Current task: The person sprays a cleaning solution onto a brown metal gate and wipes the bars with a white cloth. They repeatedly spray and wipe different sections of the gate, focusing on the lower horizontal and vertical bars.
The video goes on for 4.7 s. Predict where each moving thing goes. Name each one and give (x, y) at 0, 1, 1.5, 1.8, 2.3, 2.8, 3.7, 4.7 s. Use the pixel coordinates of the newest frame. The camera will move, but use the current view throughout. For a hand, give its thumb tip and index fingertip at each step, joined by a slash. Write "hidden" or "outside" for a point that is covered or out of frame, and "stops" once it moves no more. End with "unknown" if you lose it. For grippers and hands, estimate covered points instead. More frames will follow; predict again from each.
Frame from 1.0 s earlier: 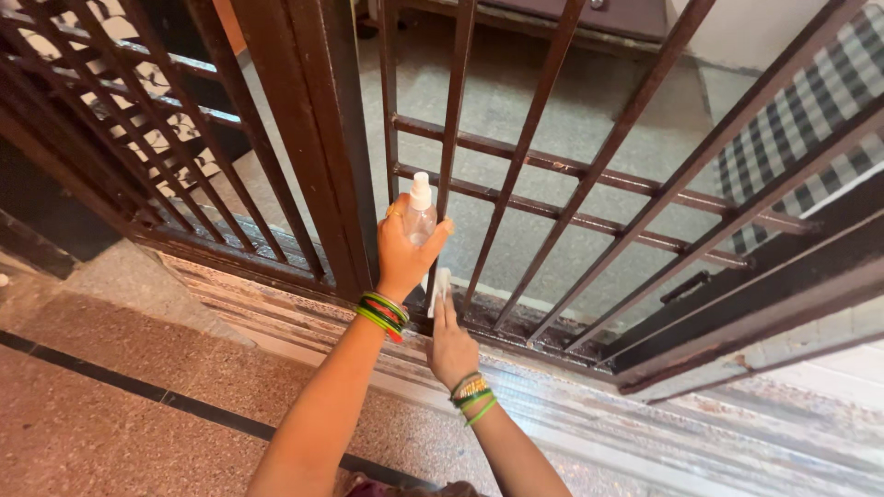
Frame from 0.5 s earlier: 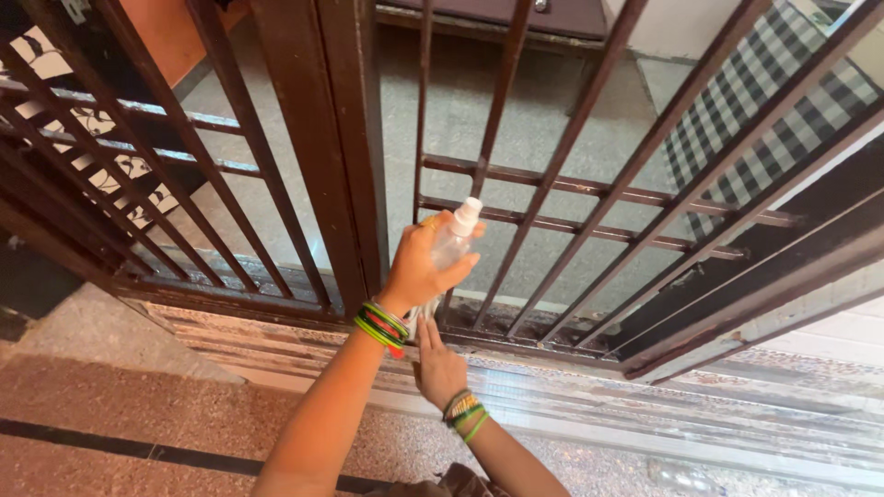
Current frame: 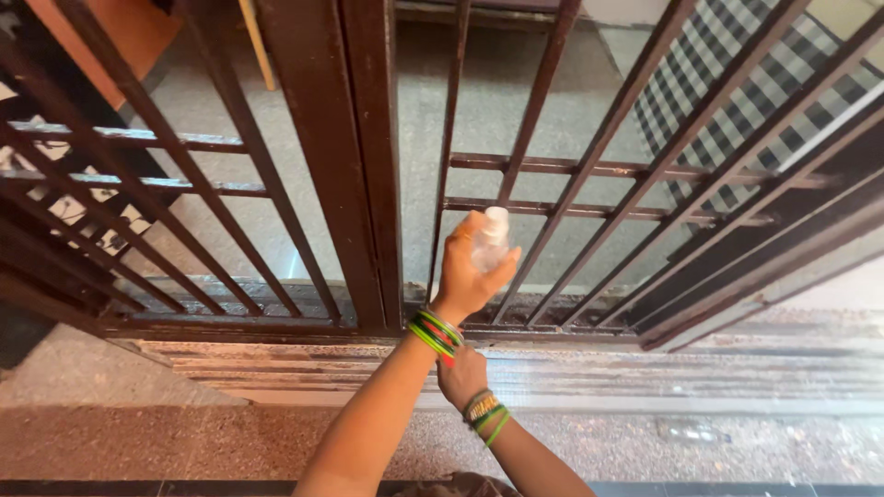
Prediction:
small clear spray bottle: (489, 243) (496, 259) (493, 259) (498, 260) (498, 261) (495, 262) (494, 264) (499, 268)
white cloth: hidden hidden (495, 307) (498, 311) (577, 277) (542, 292) (642, 257) (641, 268)
right hand: (440, 351)/(445, 342) (461, 362)/(465, 333) (499, 363)/(498, 318) (505, 366)/(504, 320) (588, 295)/(596, 288) (546, 297)/(556, 296) (650, 259)/(655, 246) (606, 263)/(663, 258)

